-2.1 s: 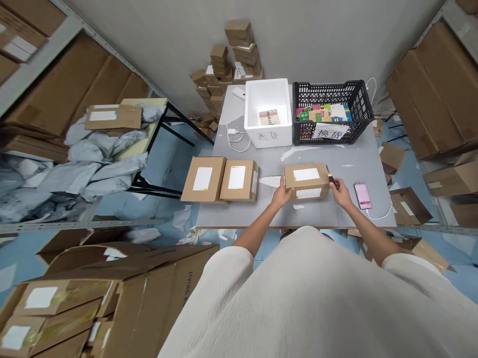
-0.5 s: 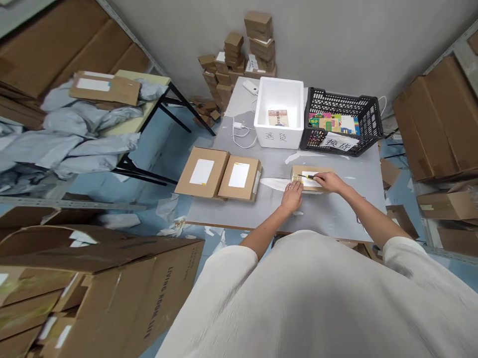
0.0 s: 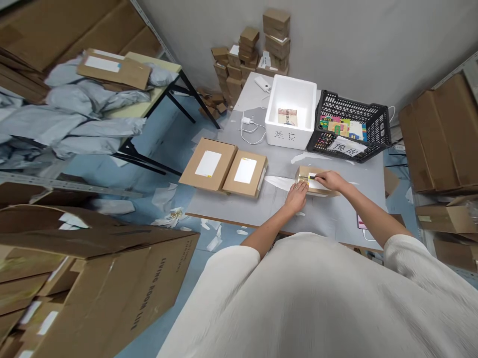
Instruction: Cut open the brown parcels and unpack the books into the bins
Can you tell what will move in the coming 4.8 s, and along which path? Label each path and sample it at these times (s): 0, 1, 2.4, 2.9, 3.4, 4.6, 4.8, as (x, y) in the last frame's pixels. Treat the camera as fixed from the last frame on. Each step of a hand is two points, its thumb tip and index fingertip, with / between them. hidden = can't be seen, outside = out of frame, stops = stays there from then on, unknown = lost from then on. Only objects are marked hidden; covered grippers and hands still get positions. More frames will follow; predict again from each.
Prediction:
black and yellow utility knife: (313, 178) (314, 178) (351, 190) (360, 190) (353, 196) (352, 201) (351, 200)
left hand: (304, 197)/(310, 185) (302, 197)/(311, 185) (306, 191)/(307, 182) (321, 198)/(325, 187) (322, 199)/(326, 188) stops
right hand: (315, 178)/(314, 180) (316, 179)/(315, 181) (351, 191)/(349, 192) (364, 190)/(361, 194) (355, 197)/(352, 199) (354, 203)/(354, 208) (353, 202)/(353, 207)

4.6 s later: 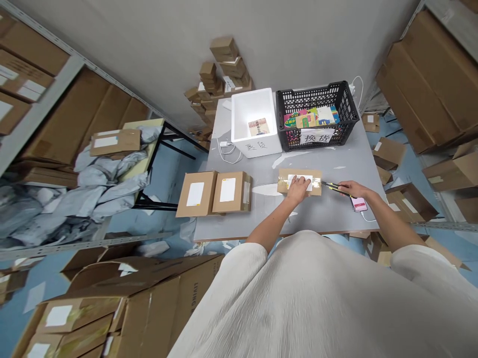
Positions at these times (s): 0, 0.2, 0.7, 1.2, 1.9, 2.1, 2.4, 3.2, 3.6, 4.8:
black and yellow utility knife: (335, 187) (334, 186) (334, 189) (335, 185) (331, 186) (331, 185) (336, 184) (306, 171) (314, 177) (317, 181)
left hand: (307, 196)/(310, 183) (307, 196)/(311, 184) (307, 195)/(311, 185) (307, 181)/(311, 173) (309, 179)/(312, 169) (309, 179)/(311, 169) (309, 179)/(310, 169) (295, 195)/(296, 188) (298, 189)/(297, 180) (295, 198)/(304, 182)
right hand: (335, 189)/(341, 193) (334, 188)/(339, 193) (335, 191)/(340, 195) (337, 186)/(336, 188) (332, 190)/(330, 184) (333, 189)/(331, 183) (339, 187)/(339, 181) (309, 176)/(308, 172) (315, 182)/(316, 178) (315, 181)/(318, 185)

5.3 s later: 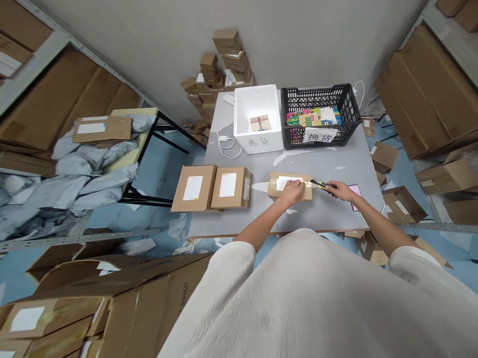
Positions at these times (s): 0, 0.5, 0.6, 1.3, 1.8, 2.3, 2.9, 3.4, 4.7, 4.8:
left hand: (302, 200)/(304, 188) (301, 200)/(304, 189) (301, 200)/(304, 189) (301, 199)/(304, 190) (302, 198)/(306, 184) (298, 187)/(305, 177) (301, 185)/(305, 175) (301, 187)/(302, 175) (283, 189)/(275, 175) (284, 189)/(271, 174)
right hand: (324, 188)/(325, 190) (323, 185)/(320, 186) (322, 187)/(321, 190) (325, 189)/(322, 191) (327, 194)/(329, 195) (326, 194)/(323, 191) (326, 193)/(324, 187) (328, 188)/(329, 183) (313, 186)/(314, 177) (312, 184)/(314, 174)

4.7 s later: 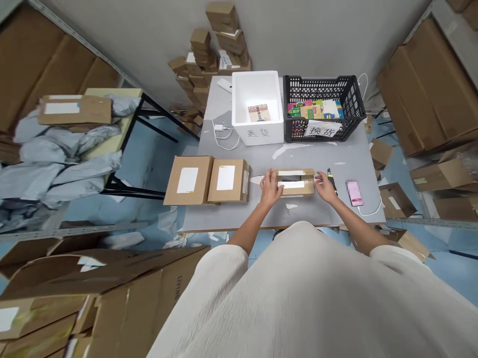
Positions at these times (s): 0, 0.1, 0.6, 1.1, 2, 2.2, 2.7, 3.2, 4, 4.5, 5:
left hand: (284, 183)/(275, 169) (284, 183)/(271, 167) (281, 186)/(279, 183) (281, 203)/(286, 193) (278, 197)/(271, 180) (281, 196)/(274, 173) (281, 198)/(279, 169) stops
right hand: (314, 181)/(315, 172) (313, 179)/(316, 169) (307, 170)/(307, 166) (302, 174)/(305, 168) (310, 177)/(310, 166) (324, 177)/(327, 166) (318, 178)/(314, 173) (295, 183)/(292, 178) (293, 183)/(293, 178) (291, 183)/(293, 178) (293, 182)/(292, 182)

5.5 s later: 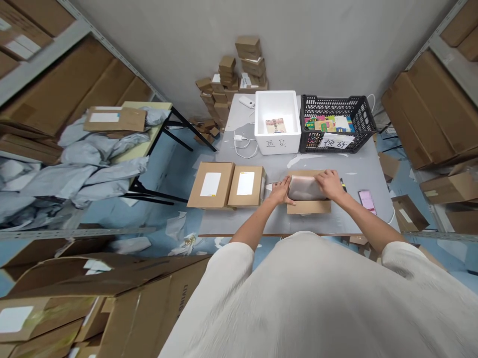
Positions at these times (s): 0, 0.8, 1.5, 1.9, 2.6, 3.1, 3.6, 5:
small brown cardboard box: (308, 195) (306, 191) (304, 190) (303, 190) (304, 191) (306, 188) (308, 188) (286, 162)
translucent white wrapping sheet: (306, 187) (360, 155) (354, 173) (336, 180) (341, 183) (345, 181) stops
dark-covered book: (307, 190) (376, 170) (359, 187) (340, 192) stops
left hand: (296, 207)/(292, 176) (295, 205)/(291, 176) (292, 205)/(291, 175) (291, 206)/(290, 177) (292, 205)/(290, 178) (289, 196)/(277, 177) (289, 214)/(294, 188) (273, 175)/(273, 164)
right hand: (318, 181)/(314, 180) (394, 154)/(391, 159) (371, 174)/(368, 176) (349, 183)/(346, 185) (347, 188)/(348, 183) (330, 186)/(325, 184) (326, 188)/(324, 186) (300, 169)/(300, 165)

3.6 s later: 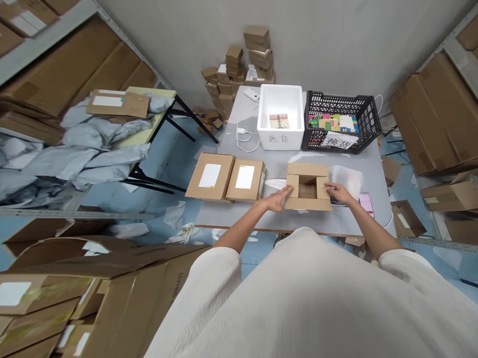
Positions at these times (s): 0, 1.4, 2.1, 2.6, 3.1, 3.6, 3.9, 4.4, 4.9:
small brown cardboard box: (308, 187) (287, 159) stops
translucent white wrapping sheet: (347, 182) (347, 182) (335, 179) (335, 180) (331, 180) (334, 177) (340, 168) (338, 175) (329, 173)
left hand: (287, 211)/(293, 185) (274, 171)/(274, 160) (309, 181)/(315, 174) (326, 188)/(329, 182) (333, 196)/(331, 188) unknown
right hand: (326, 188)/(323, 186) (300, 167)/(301, 163) (336, 183)/(335, 180) (351, 190)/(351, 183) (346, 194)/(342, 186) (349, 186)/(340, 181) (350, 176)/(344, 174) (344, 177)/(342, 169) (333, 183)/(332, 179)

